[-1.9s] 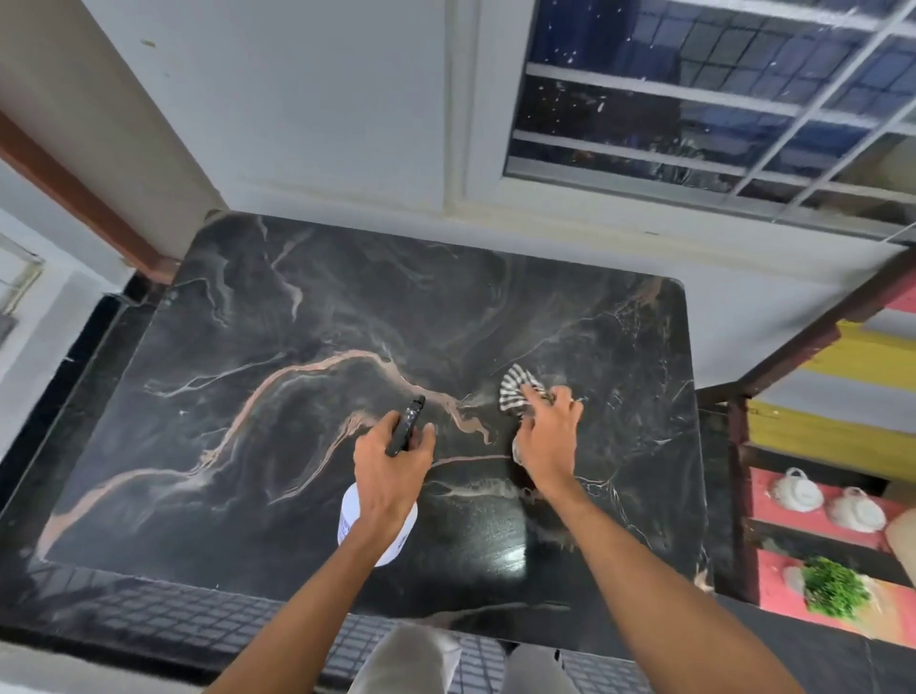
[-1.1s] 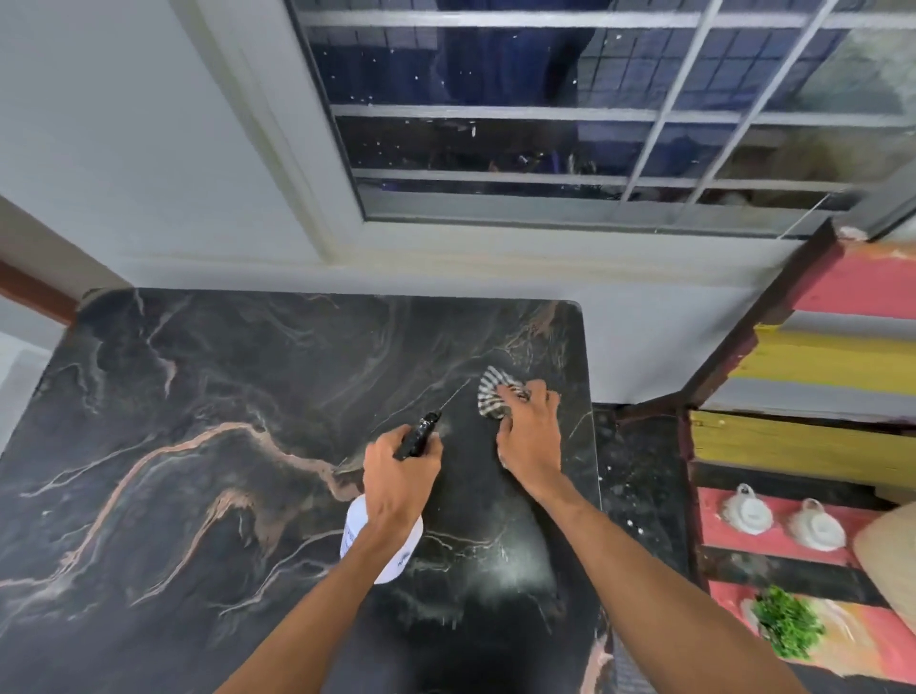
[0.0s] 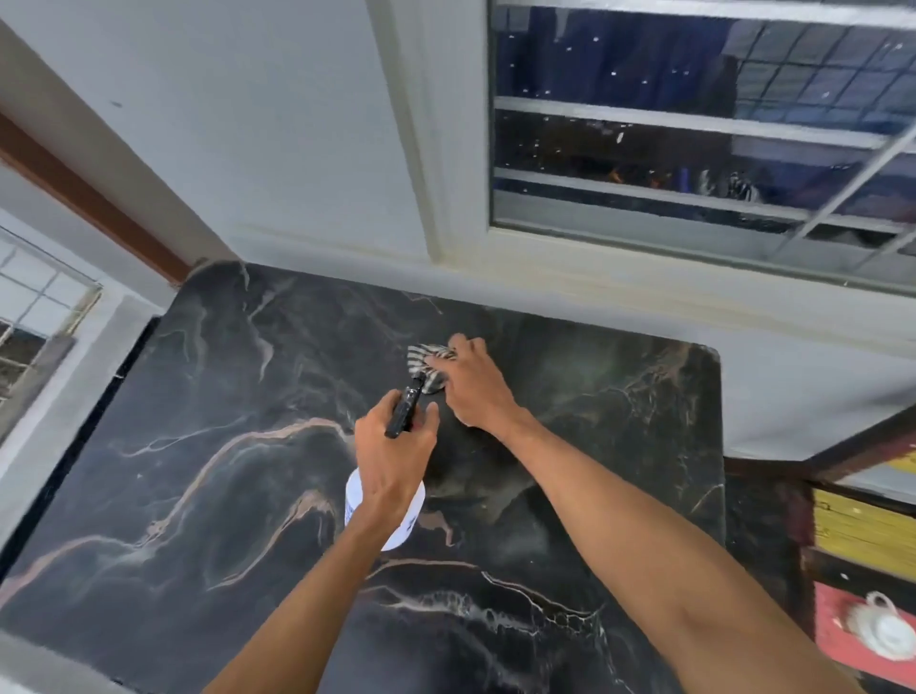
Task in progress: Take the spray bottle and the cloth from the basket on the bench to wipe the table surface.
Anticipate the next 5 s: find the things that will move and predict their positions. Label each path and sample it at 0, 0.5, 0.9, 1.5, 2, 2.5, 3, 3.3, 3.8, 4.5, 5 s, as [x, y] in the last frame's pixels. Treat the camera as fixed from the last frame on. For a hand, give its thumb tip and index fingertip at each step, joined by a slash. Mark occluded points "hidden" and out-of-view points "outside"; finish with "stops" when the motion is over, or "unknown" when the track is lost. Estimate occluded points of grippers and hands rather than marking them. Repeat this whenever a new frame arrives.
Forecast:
white spray bottle with black nozzle: [389, 484] [343, 532] [431, 614] [588, 560] [592, 519] [466, 693] outside outside outside outside outside
black and white striped cloth: [429, 365] [502, 430] [566, 516] [640, 457] [680, 375] [686, 559] [485, 522] [306, 597] outside outside outside
left hand: [429, 407]/[415, 430] [395, 455]/[378, 479] [495, 528]/[479, 556] [636, 478]/[634, 499] [648, 446]/[635, 459] [542, 606]/[536, 613] [325, 671]/outside outside outside outside outside
right hand: [458, 377]/[433, 357] [518, 468]/[502, 431] [600, 565]/[571, 515] [682, 488]/[652, 448] [713, 400]/[695, 364] [707, 626]/[698, 572] [494, 572]/[487, 529] [319, 642]/[295, 603] outside outside outside

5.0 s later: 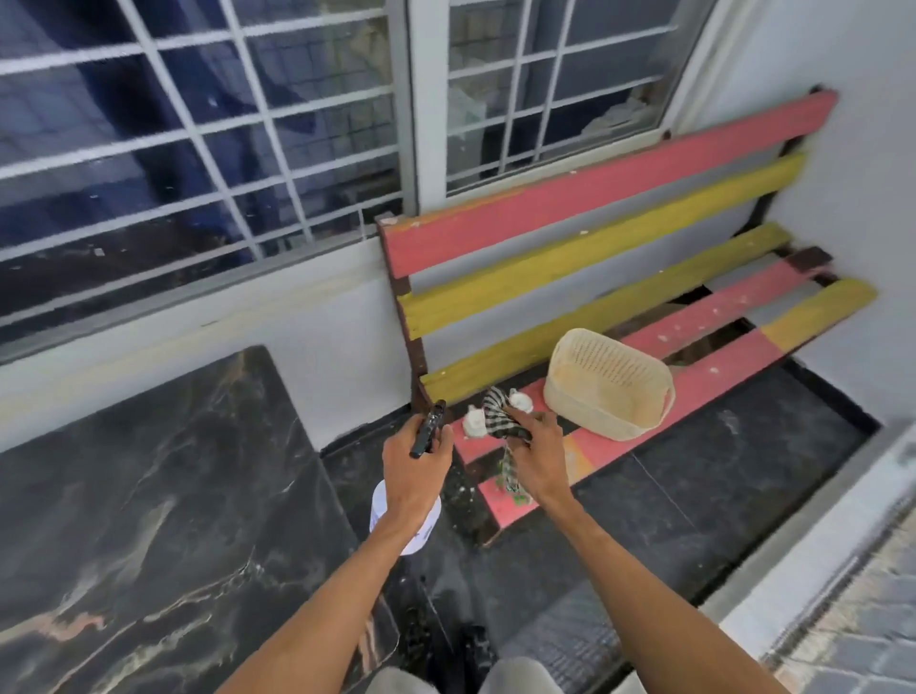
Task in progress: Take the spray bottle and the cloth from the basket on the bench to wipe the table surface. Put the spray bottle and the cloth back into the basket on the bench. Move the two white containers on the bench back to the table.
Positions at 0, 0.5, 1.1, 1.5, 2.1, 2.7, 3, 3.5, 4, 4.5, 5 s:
white spray bottle with black nozzle: [409, 495] [547, 368] [590, 374] [585, 378] [573, 376] [573, 376] [573, 376] [573, 376] hidden hidden hidden
black and white striped cloth: [504, 422] [618, 373] [608, 393] [612, 382] [609, 393] [609, 393] [609, 393] [609, 393] hidden hidden hidden
white ceramic cup: [475, 422] [475, 422] [475, 422] [475, 422] [474, 424] [419, 429] [284, 463] [115, 588] [0, 645] outside outside
white ceramic cup: [520, 403] [520, 403] [520, 403] [520, 403] [512, 407] [478, 401] [361, 427] [168, 527] [13, 570] outside [64, 522]
left hand: [447, 427]/[448, 435] [566, 336]/[563, 344] [612, 374]/[598, 357] [578, 392]/[583, 361] [493, 429]/[466, 410] [439, 431]/[419, 419] [284, 489]/[269, 474] [69, 625]/[94, 580] outside outside outside
right hand: [515, 442]/[506, 411] [628, 384]/[625, 365] [617, 401]/[611, 393] [623, 389]/[617, 378] [511, 418]/[518, 389] [471, 413]/[478, 385] [339, 451]/[354, 415] [119, 562]/[152, 519] outside outside [15, 566]/[39, 518]

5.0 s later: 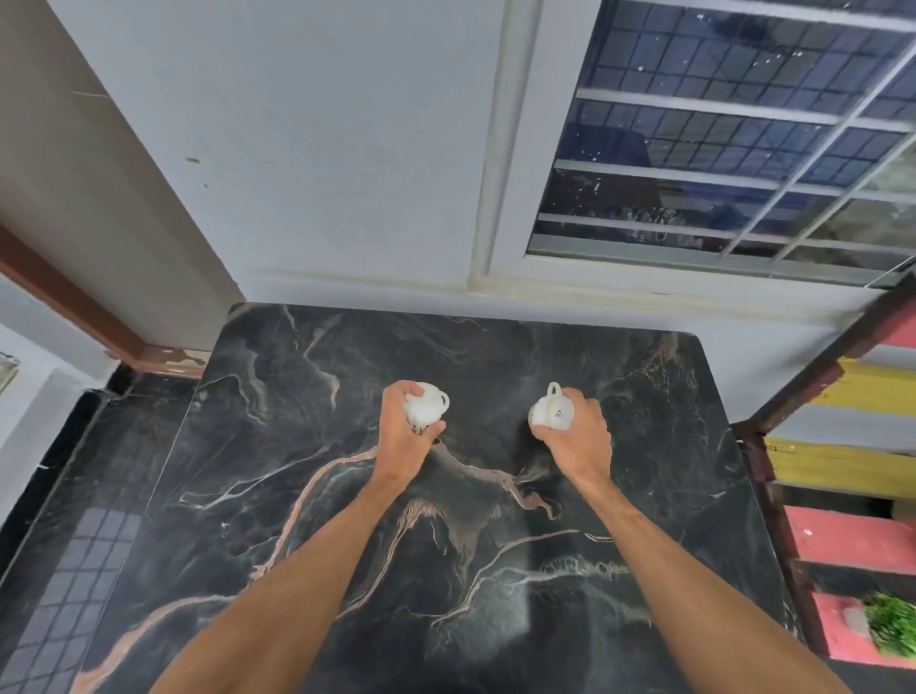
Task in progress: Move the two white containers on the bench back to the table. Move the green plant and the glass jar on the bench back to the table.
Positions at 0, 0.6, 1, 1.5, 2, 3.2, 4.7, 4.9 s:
white ceramic cup: [424, 406] [416, 428] [407, 414] [409, 411] [401, 408] [401, 407] hidden hidden
white ceramic cup: [552, 411] [563, 424] [566, 424] [558, 416] [561, 415] [558, 415] hidden hidden
left hand: [440, 431]/[419, 395] [433, 449]/[403, 402] [434, 438]/[397, 400] [434, 434]/[396, 399] [433, 428]/[380, 390] [426, 428]/[385, 404] outside/[894, 613] [889, 682]/[841, 593]
right hand: [534, 430]/[555, 401] [542, 445]/[572, 408] [545, 444]/[574, 416] [536, 439]/[564, 405] [542, 438]/[565, 405] [536, 438]/[567, 408] outside outside

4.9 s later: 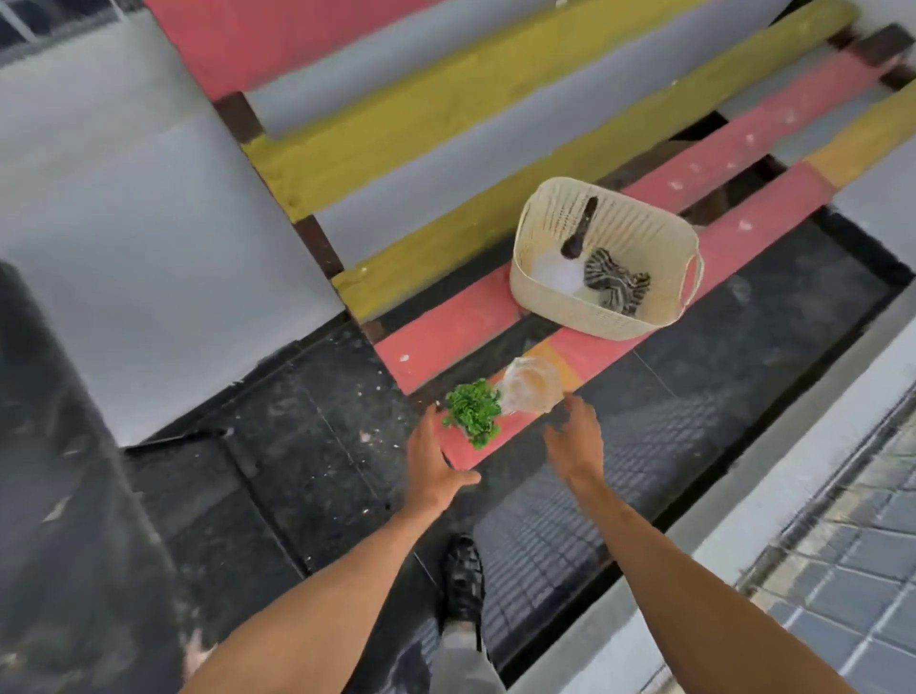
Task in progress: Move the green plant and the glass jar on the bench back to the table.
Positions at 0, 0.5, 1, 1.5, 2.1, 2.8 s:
small green potted plant: [474, 411] [478, 401] [281, 440] outside outside outside
clear glass jar: [531, 385] [531, 384] [404, 429] outside outside outside
left hand: [485, 478]/[434, 411] [503, 421]/[475, 396] [319, 476]/[274, 446] outside outside outside
right hand: [548, 423]/[560, 397] [554, 396]/[557, 374] [447, 438]/[444, 410] outside outside outside

